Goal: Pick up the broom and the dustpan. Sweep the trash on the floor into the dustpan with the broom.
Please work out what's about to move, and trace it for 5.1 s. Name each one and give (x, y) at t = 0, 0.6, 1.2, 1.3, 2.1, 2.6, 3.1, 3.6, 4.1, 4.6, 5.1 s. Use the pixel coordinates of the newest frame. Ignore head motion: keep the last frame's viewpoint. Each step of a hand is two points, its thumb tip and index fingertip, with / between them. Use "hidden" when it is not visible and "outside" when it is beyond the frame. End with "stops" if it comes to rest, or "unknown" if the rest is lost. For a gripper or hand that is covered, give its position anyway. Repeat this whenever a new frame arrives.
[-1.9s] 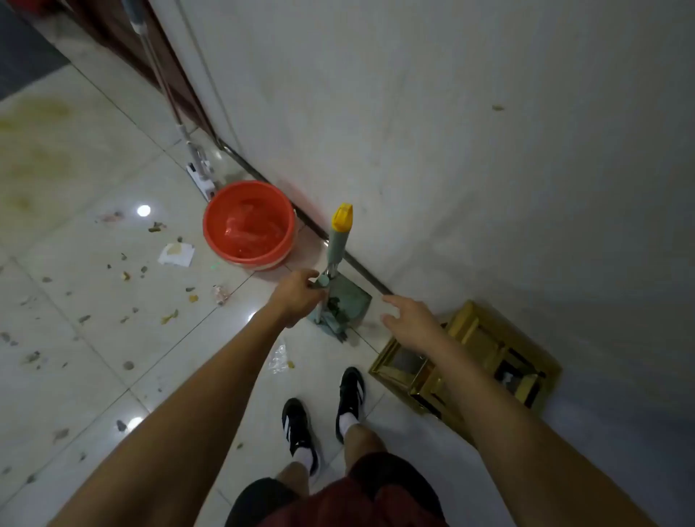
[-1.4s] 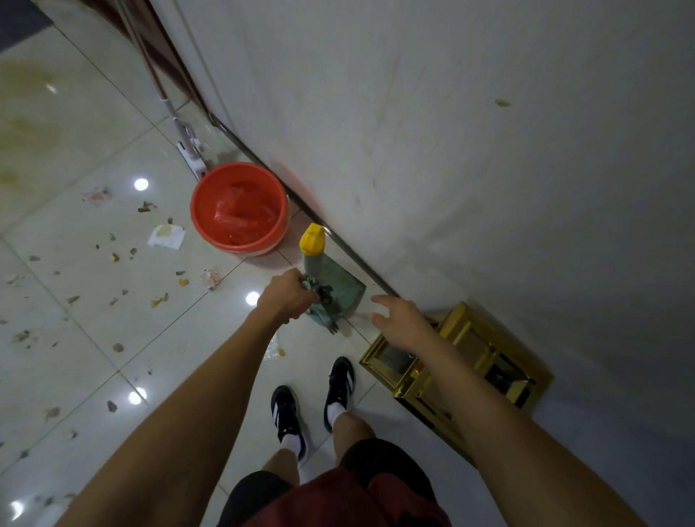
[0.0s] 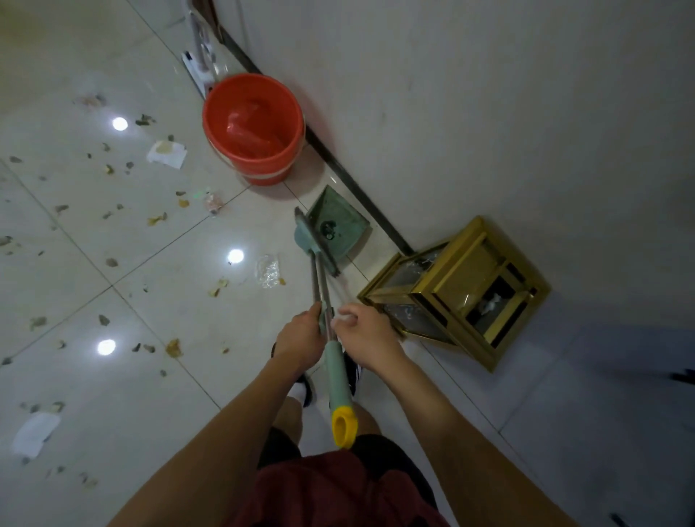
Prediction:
green broom with yellow handle tip: (325, 299) (350, 306) (358, 296) (360, 297) (385, 296) (338, 310) (303, 343) (286, 353) (176, 394) (109, 429) (142, 440)
green long-handled dustpan: (329, 231) (346, 237) (323, 227) (320, 223) (334, 285) (258, 347) (191, 402) (156, 406) (70, 465) outside outside
clear plastic wrapper: (268, 271) (268, 271) (268, 271) (268, 271) (268, 271) (268, 271) (268, 271) (268, 271) (207, 314) (45, 431) (129, 335)
left hand: (327, 328)/(323, 306) (342, 338)/(343, 307) (346, 331)/(344, 308) (347, 328)/(344, 305) (308, 355)/(318, 336) (241, 438)/(245, 417) (184, 480)/(191, 449) (132, 492)/(144, 474) outside outside outside
right hand: (336, 318)/(336, 309) (357, 358)/(350, 356) (372, 351)/(375, 352) (376, 349)/(379, 349) (404, 341)/(405, 340) (361, 349)/(360, 345) (338, 386)/(331, 383) (299, 394)/(301, 383) (194, 431)/(194, 422) (148, 448)/(141, 452) (198, 434)/(194, 428)

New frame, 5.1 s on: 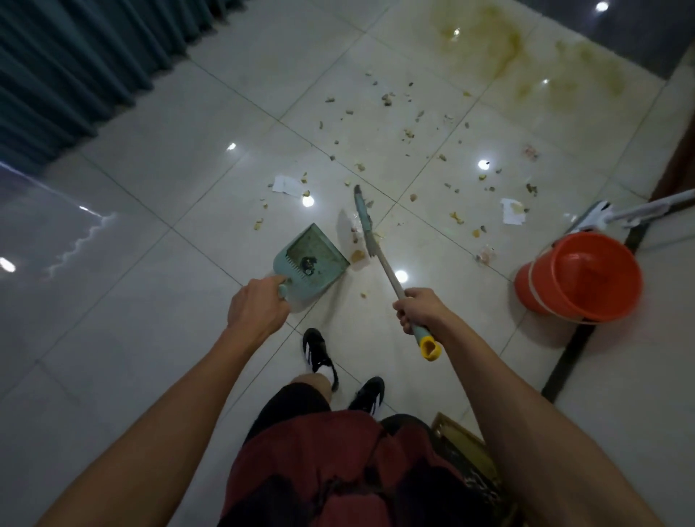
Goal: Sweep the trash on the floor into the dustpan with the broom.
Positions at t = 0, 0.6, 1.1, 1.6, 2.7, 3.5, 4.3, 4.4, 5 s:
green broom with yellow handle tip: (389, 272) (350, 243) (374, 233) (399, 281) (447, 233) (449, 186) (364, 214) (373, 207) (425, 163)
green long-handled dustpan: (308, 265) (286, 268) (331, 265) (365, 335) (423, 289) (429, 231) (324, 253) (328, 249) (384, 199)
orange peel scrap: (357, 256) (357, 256) (357, 256) (357, 256) (357, 256) (376, 231) stops
left hand: (276, 300)/(288, 286) (268, 300)/(272, 296) (324, 306)/(325, 308) (374, 370)/(363, 362) (439, 325)/(435, 321) (433, 270)/(424, 267) (329, 279)/(321, 272) (331, 274)/(323, 266) (378, 226)/(372, 222)
right hand: (399, 309)/(397, 304) (374, 271)/(372, 273) (405, 247)/(402, 250) (436, 284)/(432, 283) (485, 217)/(480, 221) (491, 180)/(483, 180) (405, 209)/(403, 209) (414, 205)/(412, 206) (466, 167)/(460, 167)

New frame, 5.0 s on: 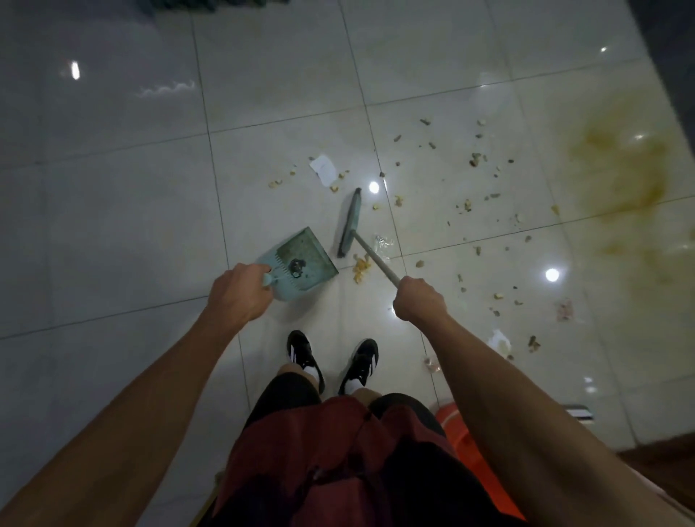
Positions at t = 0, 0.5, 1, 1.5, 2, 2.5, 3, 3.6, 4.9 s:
green broom with yellow handle tip: (377, 261) (306, 191) (217, 134) (255, 138) (337, 182) (368, 173) (329, 91) (343, 91) (405, 70)
green long-handled dustpan: (296, 266) (227, 212) (146, 143) (157, 129) (226, 131) (287, 130) (258, 42) (283, 25) (352, 2)
white paper scrap: (324, 169) (324, 169) (324, 169) (324, 169) (359, 181) (404, 195) (413, 189) stops
left hand: (262, 288)/(269, 278) (193, 239)/(201, 238) (111, 166)/(122, 163) (123, 143)/(130, 144) (198, 140)/(209, 138) (251, 125)/(263, 122) (225, 36)/(237, 41) (253, 17)/(265, 21) outside
right hand: (406, 296)/(407, 290) (337, 228)/(340, 222) (235, 157)/(244, 162) (273, 164)/(279, 166) (348, 214)/(351, 215) (371, 214)/(373, 214) (331, 123)/(335, 128) (339, 122)/(343, 126) (390, 102)/(391, 110)

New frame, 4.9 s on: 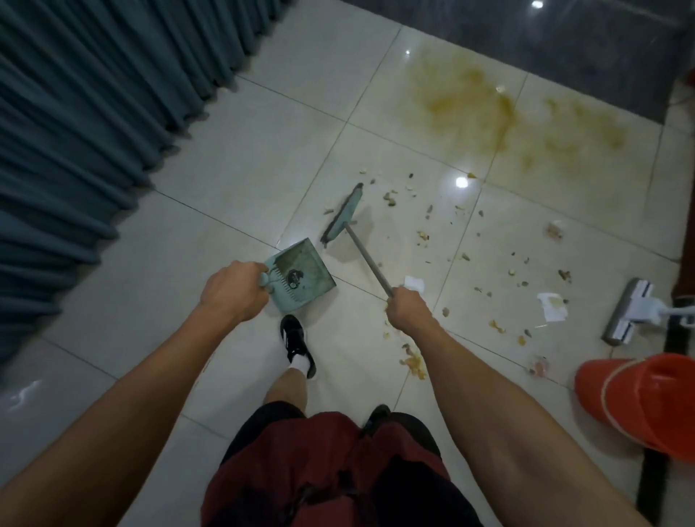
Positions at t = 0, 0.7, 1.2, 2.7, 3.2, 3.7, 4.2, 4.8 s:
green broom with yellow handle tip: (370, 263) (309, 203) (365, 257) (374, 142) (378, 101) (396, 128) (416, 188) (438, 208)
green long-handled dustpan: (295, 278) (233, 194) (284, 223) (305, 111) (330, 66) (347, 63) (379, 102) (405, 142)
small shell and peel scraps: (422, 236) (422, 236) (422, 236) (410, 154) (411, 121) (420, 132) (422, 186) (441, 203)
left hand: (257, 289)/(265, 282) (206, 203)/(215, 200) (253, 232)/(263, 224) (272, 111)/(279, 112) (302, 59)/(306, 61) (326, 50)/(330, 56) (358, 83)/(365, 88) (389, 114)/(391, 118)
right hand: (394, 303)/(393, 301) (327, 233)/(325, 234) (383, 300)/(384, 295) (384, 171)/(382, 177) (389, 126)/(389, 130) (397, 157)/(397, 160) (403, 220)/(407, 224) (413, 236)/(416, 242)

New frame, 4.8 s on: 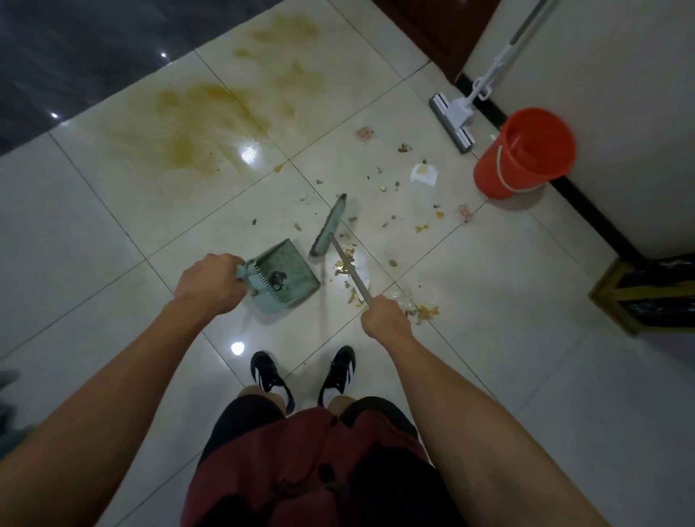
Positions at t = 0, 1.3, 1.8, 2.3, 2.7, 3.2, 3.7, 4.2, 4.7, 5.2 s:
green broom with yellow handle tip: (352, 272) (299, 230) (384, 277) (377, 254) (307, 175) (268, 128) (290, 150) (355, 221) (386, 242) (382, 163)
green long-handled dustpan: (277, 279) (205, 222) (309, 259) (307, 239) (232, 166) (207, 118) (228, 131) (274, 181) (313, 197) (324, 110)
small shell and peel scraps: (349, 266) (313, 231) (365, 286) (365, 265) (365, 265) (365, 265) (365, 265) (360, 267) (362, 266) (362, 257)
left hand: (236, 283)/(241, 281) (166, 231)/(172, 229) (269, 251)/(275, 249) (265, 229)/(272, 229) (204, 164)/(207, 166) (171, 118)/(173, 120) (191, 132)/(196, 130) (237, 175)/(244, 171) (280, 177)/(287, 178) (284, 101)/(296, 98)
right hand: (373, 313)/(375, 309) (314, 265)/(319, 264) (397, 320)/(397, 313) (384, 290)/(386, 290) (322, 209)/(322, 213) (279, 154)/(278, 162) (299, 181)/(300, 185) (364, 255)/(365, 258) (388, 282)/(385, 283) (382, 196)/(378, 199)

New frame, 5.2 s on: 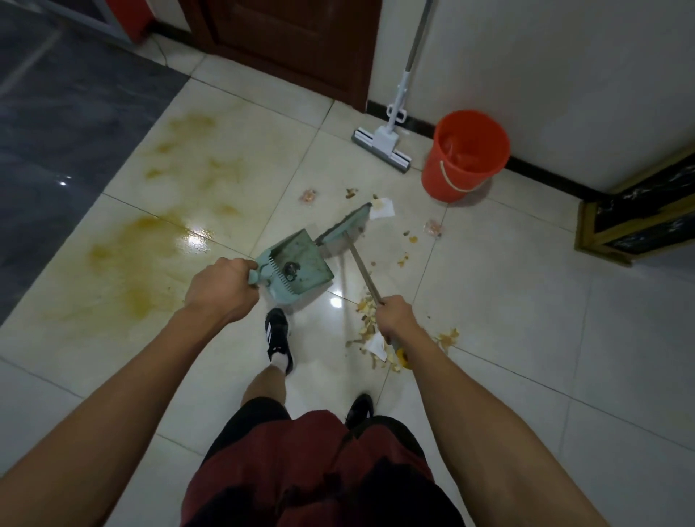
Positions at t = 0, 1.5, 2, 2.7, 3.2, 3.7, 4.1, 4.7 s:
green broom with yellow handle tip: (366, 275) (349, 240) (389, 309) (397, 249) (356, 155) (357, 142) (377, 178) (397, 280)
green long-handled dustpan: (292, 268) (274, 185) (320, 240) (330, 192) (304, 112) (307, 101) (328, 114) (354, 187)
white paper scrap with yellow stain: (381, 208) (381, 208) (381, 208) (381, 208) (381, 208) (381, 208) (385, 144) (412, 249)
left hand: (250, 284)/(259, 270) (235, 193)/(250, 186) (283, 238)/(293, 235) (294, 183)/(302, 183) (276, 111)/(279, 114) (282, 100)/(284, 101) (300, 110)/(304, 112) (329, 172)/(337, 174)
right hand: (385, 311)/(379, 311) (361, 273)/(361, 276) (393, 349)/(394, 349) (398, 284)/(392, 280) (363, 184)/(359, 186) (363, 169)/(362, 173) (377, 206)/(379, 212) (389, 321)/(386, 319)

